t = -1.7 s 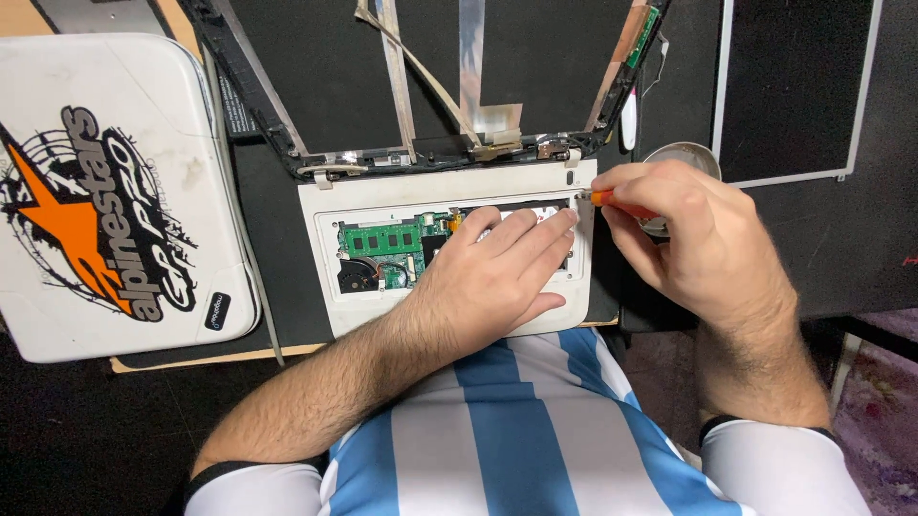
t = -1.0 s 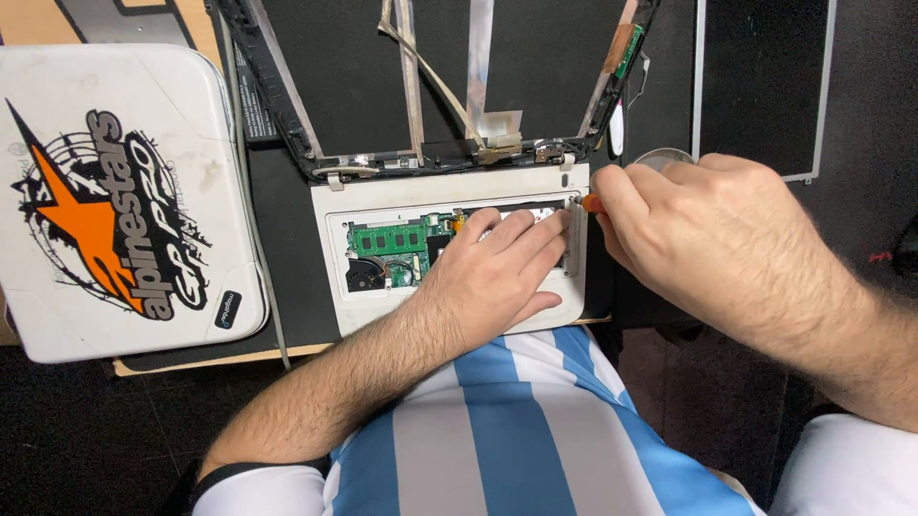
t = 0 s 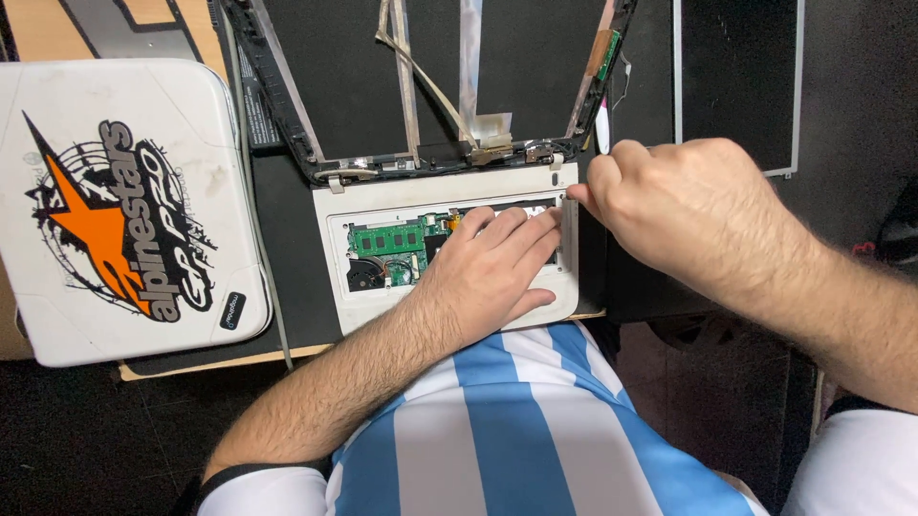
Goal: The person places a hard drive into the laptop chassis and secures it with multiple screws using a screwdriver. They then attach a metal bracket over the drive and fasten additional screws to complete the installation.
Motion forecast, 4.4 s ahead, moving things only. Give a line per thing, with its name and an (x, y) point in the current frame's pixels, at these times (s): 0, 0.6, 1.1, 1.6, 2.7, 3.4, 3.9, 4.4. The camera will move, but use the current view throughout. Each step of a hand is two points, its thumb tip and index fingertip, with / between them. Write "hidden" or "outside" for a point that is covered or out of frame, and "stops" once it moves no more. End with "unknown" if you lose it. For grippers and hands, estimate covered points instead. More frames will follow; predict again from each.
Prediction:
left hand: (550, 300)/(556, 230) (548, 301)/(550, 237) (548, 302)/(548, 242) (550, 302)/(552, 237) (548, 303)/(548, 241) (549, 301)/(549, 240) (551, 299)/(557, 236) (563, 296)/(551, 282)
right hand: (576, 191)/(626, 195) (581, 196)/(615, 204) (607, 197)/(600, 202) (610, 206)/(604, 202) (604, 199)/(599, 198) (603, 199)/(596, 195) (590, 204)/(613, 203) (591, 270)/(557, 265)

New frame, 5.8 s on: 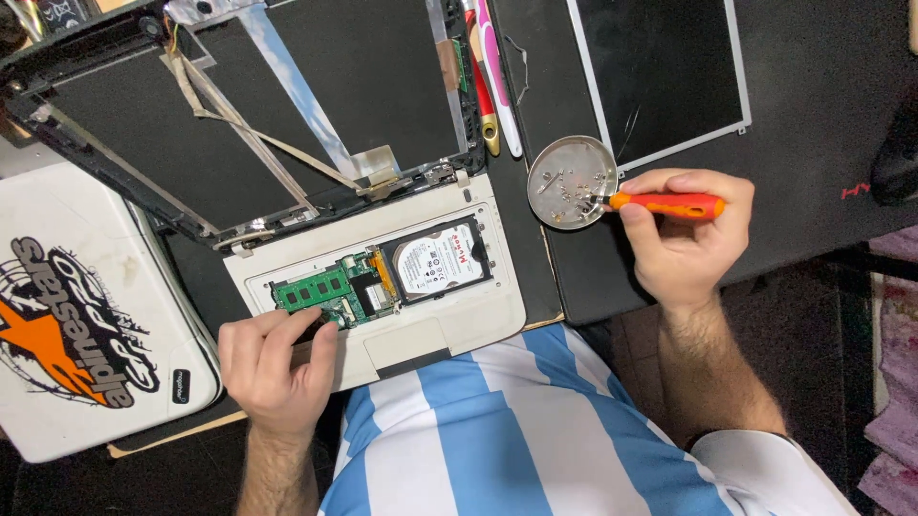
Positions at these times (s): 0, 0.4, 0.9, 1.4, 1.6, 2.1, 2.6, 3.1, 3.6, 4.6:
orange and red screwdriver: (657, 204) (635, 208) (639, 203) (641, 204) (648, 201) (670, 179) (537, 243) (380, 304) (381, 304) (320, 289)
small metal screw: hidden hidden hidden hidden hidden hidden (457, 274) (317, 331) (325, 329) hidden
left hand: (330, 320)/(311, 311) (319, 324)/(309, 315) (318, 333)/(312, 319) (318, 333)/(318, 324) (316, 335)/(317, 323) (313, 343)/(311, 325) (322, 331)/(314, 333) (345, 334)/(323, 326) (335, 321)/(324, 325) (296, 344)/(256, 322)
right hand: (630, 200)/(679, 188) (608, 203)/(658, 196) (617, 198)/(667, 193) (612, 195)/(660, 189) (621, 193)/(672, 185) (652, 168)/(703, 162) (515, 250)/(566, 216) (378, 310)/(393, 288) (377, 311)/(394, 287) (327, 291)/(296, 261)

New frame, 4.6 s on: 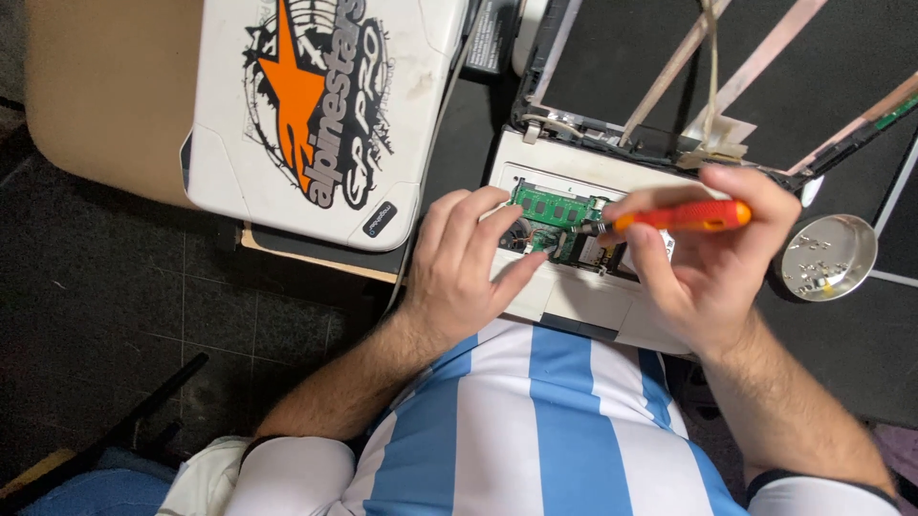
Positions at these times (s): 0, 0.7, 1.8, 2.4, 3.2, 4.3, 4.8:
orange and red screwdriver: (666, 218) (557, 173) (534, 187) (531, 181) (520, 179) hidden hidden
left hand: (546, 251)/(516, 209) (535, 257)/(506, 213) (538, 253)/(505, 198) (534, 250)/(502, 206) (531, 244)/(502, 204) stops
right hand: (639, 222)/(704, 183) (545, 174)/(565, 139) (556, 184)/(562, 179) (545, 203)/(587, 188) (529, 211)/(586, 188) (570, 193)/(554, 191) (542, 207)/(552, 167)

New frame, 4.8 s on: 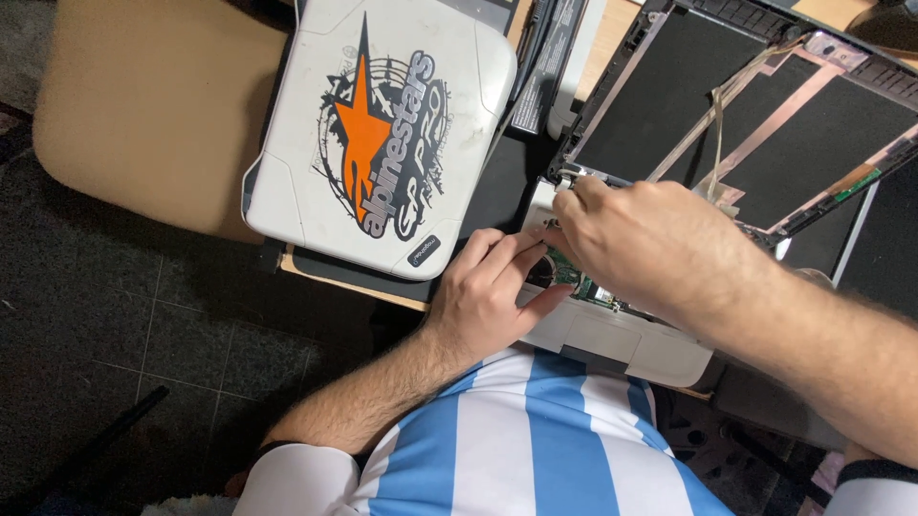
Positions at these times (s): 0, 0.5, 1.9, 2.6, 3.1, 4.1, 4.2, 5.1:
orange and red screwdriver: hidden hidden hidden (699, 354) (729, 377) (866, 357) (866, 357) (903, 356)
left hand: (569, 280)/(549, 237) (569, 279)/(545, 243) (567, 275)/(552, 240) (631, 341)/(636, 330) (670, 357)/(673, 339) (627, 312)/(630, 295) (628, 312)/(629, 295) (641, 310)/(639, 296)
right hand: (576, 248)/(585, 214) (609, 237)/(566, 210) (579, 236)/(568, 230) (740, 364)/(682, 351) (712, 381)/(709, 368) (840, 334)/(890, 361) (841, 333)/(890, 361) (908, 346)/outside

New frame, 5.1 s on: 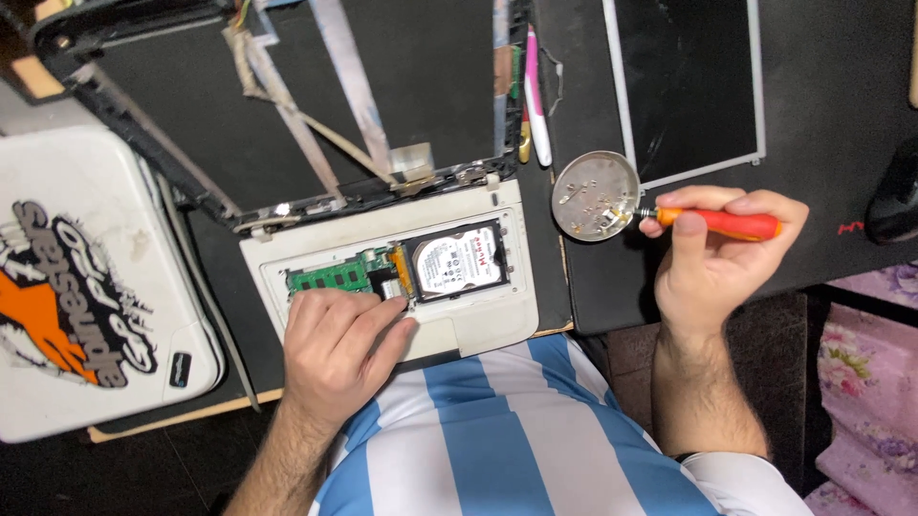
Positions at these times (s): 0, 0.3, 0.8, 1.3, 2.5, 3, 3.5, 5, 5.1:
orange and red screwdriver: (697, 221) (552, 280) (463, 330) (461, 330) (631, 250) (709, 209) (718, 218) (668, 229) (667, 229)
small metal screw: hidden (470, 311) (389, 354) (389, 349) hidden hidden hidden hidden hidden
left hand: (412, 315)/(400, 305) (409, 344)/(391, 327) (403, 355)/(382, 345) (396, 343)/(382, 343) (408, 330)/(392, 336) (403, 318)/(387, 330) (371, 290)/(359, 306) stops
right hand: (692, 211)/(741, 211) (545, 287)/(586, 253) (450, 334)/(491, 305) (447, 337)/(489, 308) (598, 236)/(594, 234) (680, 200)/(666, 191) (737, 218)/(703, 203) (645, 211)/(670, 214) (642, 211)/(668, 214)

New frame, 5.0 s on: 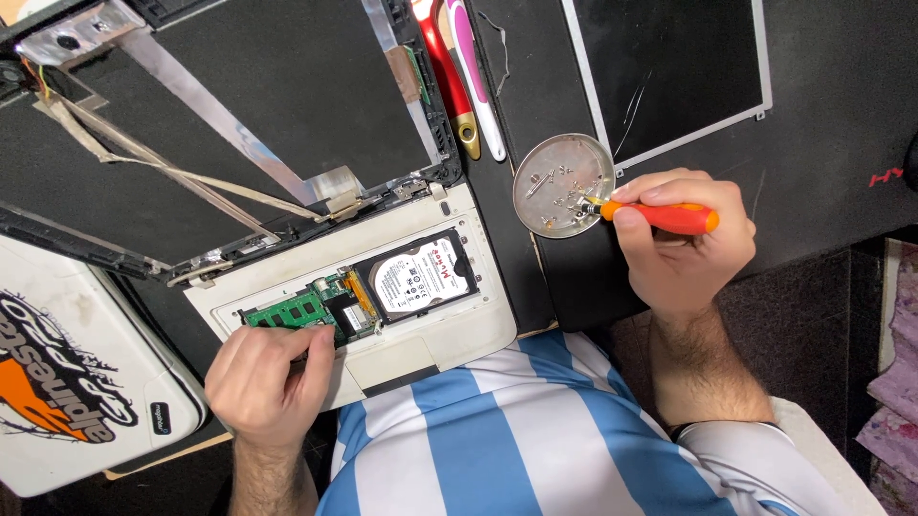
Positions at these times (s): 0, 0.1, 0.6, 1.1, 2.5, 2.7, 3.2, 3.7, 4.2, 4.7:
orange and red screwdriver: (653, 216) (651, 217) (643, 223) (643, 231) (659, 215) (658, 215) (701, 206) (702, 207) (490, 330) (444, 340)
small metal screw: hidden hidden hidden hidden hidden hidden hidden hidden (393, 333) (368, 362)
left hand: (322, 322)/(314, 339) (324, 322)/(315, 340) (322, 320)/(313, 339) (324, 319)/(315, 338) (324, 320)/(318, 336) (323, 320)/(316, 338) (325, 322)/(317, 338) (321, 322)/(316, 338) (383, 365)/(363, 347) (363, 360)/(361, 344)
right hand: (625, 198)/(653, 199) (622, 197)/(651, 200) (609, 210)/(641, 206) (612, 217)/(640, 211) (636, 194)/(664, 198) (637, 192)/(664, 195) (699, 190)/(726, 189) (673, 193)/(730, 188) (462, 343)/(506, 305) (425, 352)/(451, 316)

